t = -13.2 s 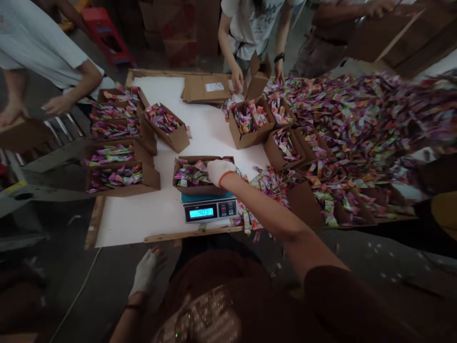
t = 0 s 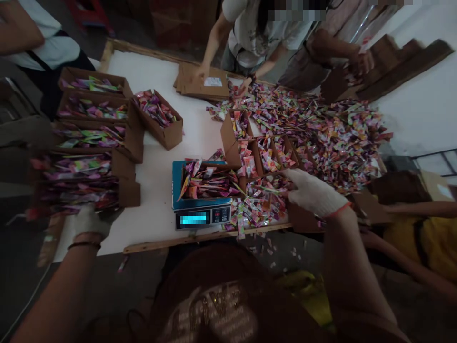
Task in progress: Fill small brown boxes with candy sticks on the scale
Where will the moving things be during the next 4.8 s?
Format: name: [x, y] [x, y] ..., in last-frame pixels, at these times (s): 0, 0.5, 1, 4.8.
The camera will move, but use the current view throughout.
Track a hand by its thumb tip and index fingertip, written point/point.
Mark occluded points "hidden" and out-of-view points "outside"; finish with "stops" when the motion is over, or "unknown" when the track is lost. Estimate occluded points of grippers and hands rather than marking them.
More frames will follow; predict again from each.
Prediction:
right hand: [274, 184]/[265, 176] [224, 177]/[218, 179] [274, 183]/[267, 181] [254, 191]/[245, 192]

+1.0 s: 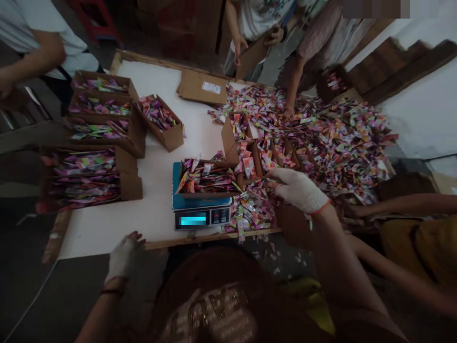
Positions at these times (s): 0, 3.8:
left hand: [135, 227]/[135, 228] [159, 213]/[155, 212]
right hand: [271, 182]/[264, 181] [251, 191]/[242, 192]

